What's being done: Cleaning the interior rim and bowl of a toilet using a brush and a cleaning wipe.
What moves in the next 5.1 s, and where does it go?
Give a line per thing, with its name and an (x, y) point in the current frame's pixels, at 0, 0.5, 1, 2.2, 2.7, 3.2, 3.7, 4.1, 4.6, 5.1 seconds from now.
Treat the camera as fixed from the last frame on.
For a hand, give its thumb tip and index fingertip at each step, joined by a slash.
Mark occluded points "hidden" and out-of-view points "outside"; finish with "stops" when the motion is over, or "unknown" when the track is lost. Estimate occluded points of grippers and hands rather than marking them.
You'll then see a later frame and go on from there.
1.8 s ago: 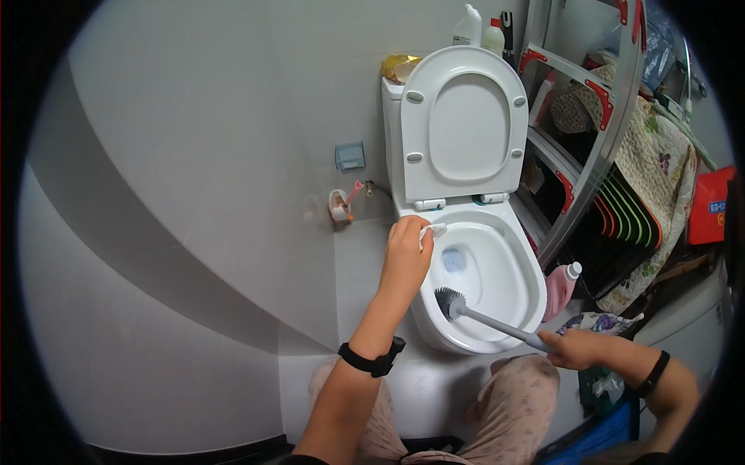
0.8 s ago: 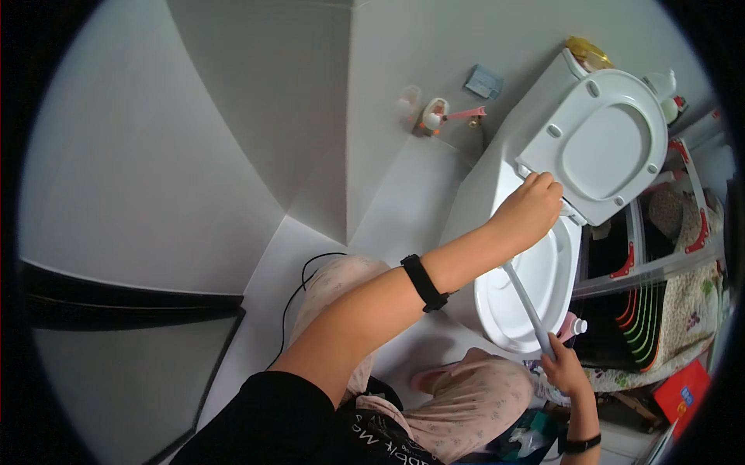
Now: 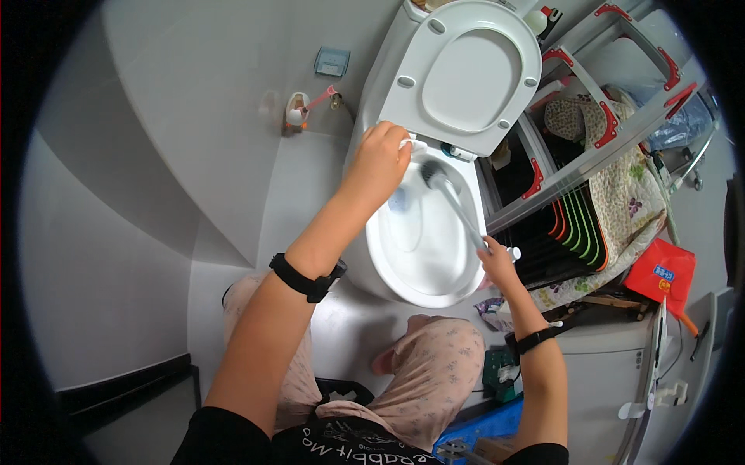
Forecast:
gray toilet brush: (458, 208) (425, 208) (439, 208) (430, 214) (402, 216) (466, 251) (478, 246) (418, 223) (412, 212) (437, 200)
crumpled white cleaning wipe: (413, 145) (389, 142) (403, 142) (402, 140) (393, 139) (404, 147) (407, 148) (394, 143) (397, 141) (409, 147)
left hand: (401, 143)/(398, 137) (384, 142)/(382, 137) (397, 142)/(395, 136) (396, 138)/(393, 133) (387, 138)/(384, 133) (397, 145)/(395, 139) (400, 145)/(397, 139) (387, 142)/(385, 137) (389, 140)/(385, 135) (403, 146)/(401, 140)
right hand: (475, 250)/(477, 238) (447, 248)/(452, 236) (450, 245)/(452, 246) (454, 218)/(455, 225) (416, 239)/(424, 236) (506, 278)/(507, 263) (519, 279)/(520, 261) (445, 243)/(448, 239) (427, 218)/(433, 225) (463, 221)/(460, 228)

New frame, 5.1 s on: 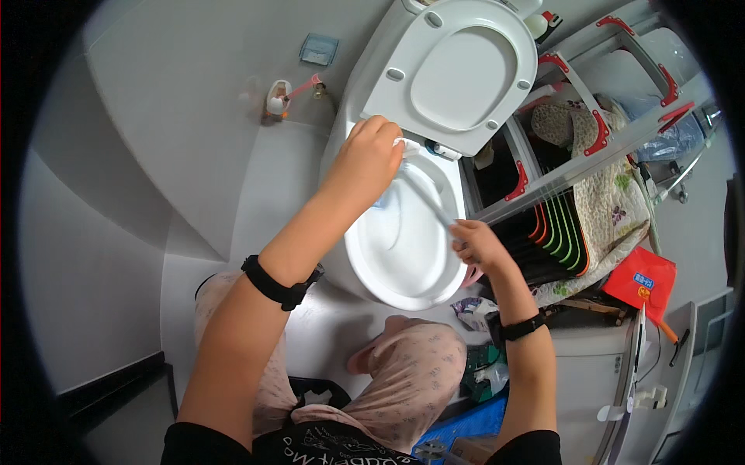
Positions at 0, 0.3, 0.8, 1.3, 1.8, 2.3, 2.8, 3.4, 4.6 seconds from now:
gray toilet brush: (427, 200) (427, 205) (426, 210) (415, 266) (408, 217) (397, 213) (445, 209) (408, 219) (407, 229)
crumpled white cleaning wipe: (405, 144) (408, 148) (403, 151) (391, 139) (396, 140) (391, 140) (402, 143) (396, 140) (337, 192)
left hand: (399, 142)/(397, 136) (404, 147)/(402, 141) (397, 146)/(394, 140) (387, 138)/(384, 133) (391, 139)/(388, 134) (389, 139)/(386, 134) (395, 141)/(391, 136) (390, 139)/(388, 132) (335, 211)/(345, 193)
right hand: (452, 224)/(449, 231) (452, 231)/(448, 236) (447, 238)/(442, 242) (448, 301)/(448, 298) (431, 231)/(428, 237) (425, 227)/(424, 220) (486, 245)/(482, 229) (425, 257)/(433, 252) (430, 256)/(433, 256)

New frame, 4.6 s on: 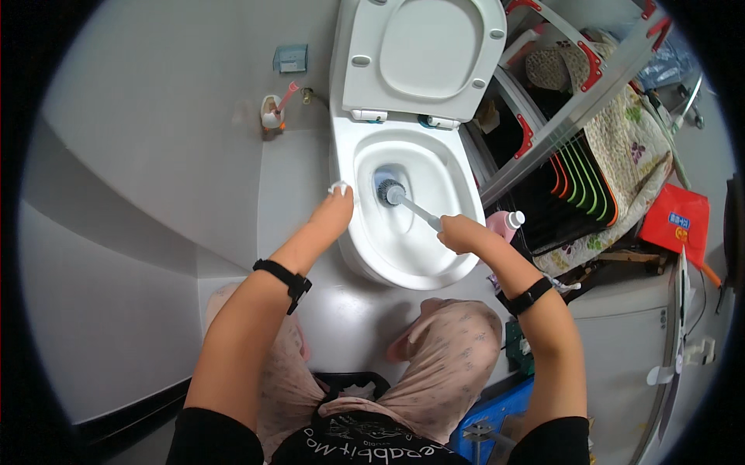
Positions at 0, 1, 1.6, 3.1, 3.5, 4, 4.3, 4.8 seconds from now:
gray toilet brush: (416, 208) (409, 210) (407, 197) (402, 192) (400, 188) (431, 177) (415, 184) (446, 183)
crumpled white cleaning wipe: (339, 187) (311, 130) (289, 140) (291, 137) (295, 135) (307, 135) (313, 133) (314, 139)
left hand: (341, 205)/(347, 186) (299, 131)/(308, 121) (279, 140)/(292, 137) (279, 135)/(293, 130) (280, 135)/(293, 129) (294, 135)/(309, 129) (301, 133)/(315, 126) (300, 136)/(313, 130)
right hand: (444, 230)/(448, 230) (439, 252)/(437, 247) (418, 227)/(415, 225) (422, 222)/(420, 218) (408, 200)/(407, 207) (446, 208)/(446, 213) (441, 217)/(440, 221) (461, 215)/(459, 217)

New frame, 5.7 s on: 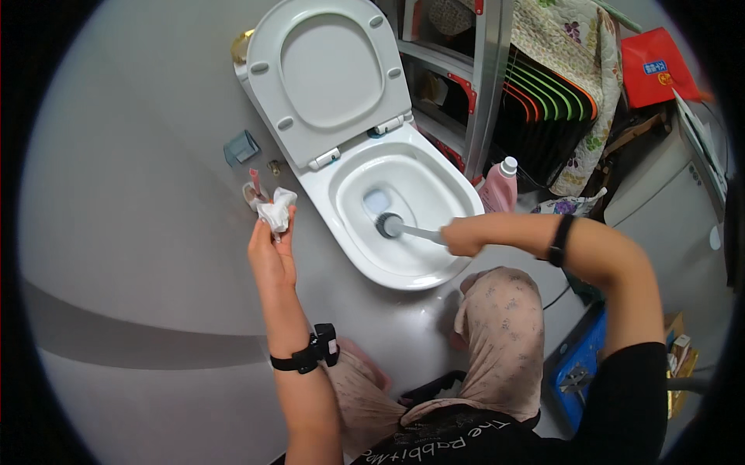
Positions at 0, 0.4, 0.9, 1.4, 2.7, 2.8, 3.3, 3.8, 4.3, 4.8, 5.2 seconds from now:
gray toilet brush: (417, 232) (411, 210) (415, 211) (379, 204) (465, 202) (455, 242) (389, 207) (419, 239) (391, 234) (395, 201) (380, 205)
crumpled white cleaning wipe: (277, 210) (277, 210) (277, 208) (260, 212) (280, 207) (272, 207) (266, 212) (278, 211) stops
right hand: (459, 248)/(461, 245) (449, 221)/(449, 222) (452, 221)/(452, 221) (398, 219)/(398, 219) (515, 221)/(512, 207) (505, 240)/(502, 227) (412, 216)/(411, 216) (461, 252)/(464, 239) (441, 259)/(446, 254) (421, 206)/(421, 205) (398, 204)/(401, 205)

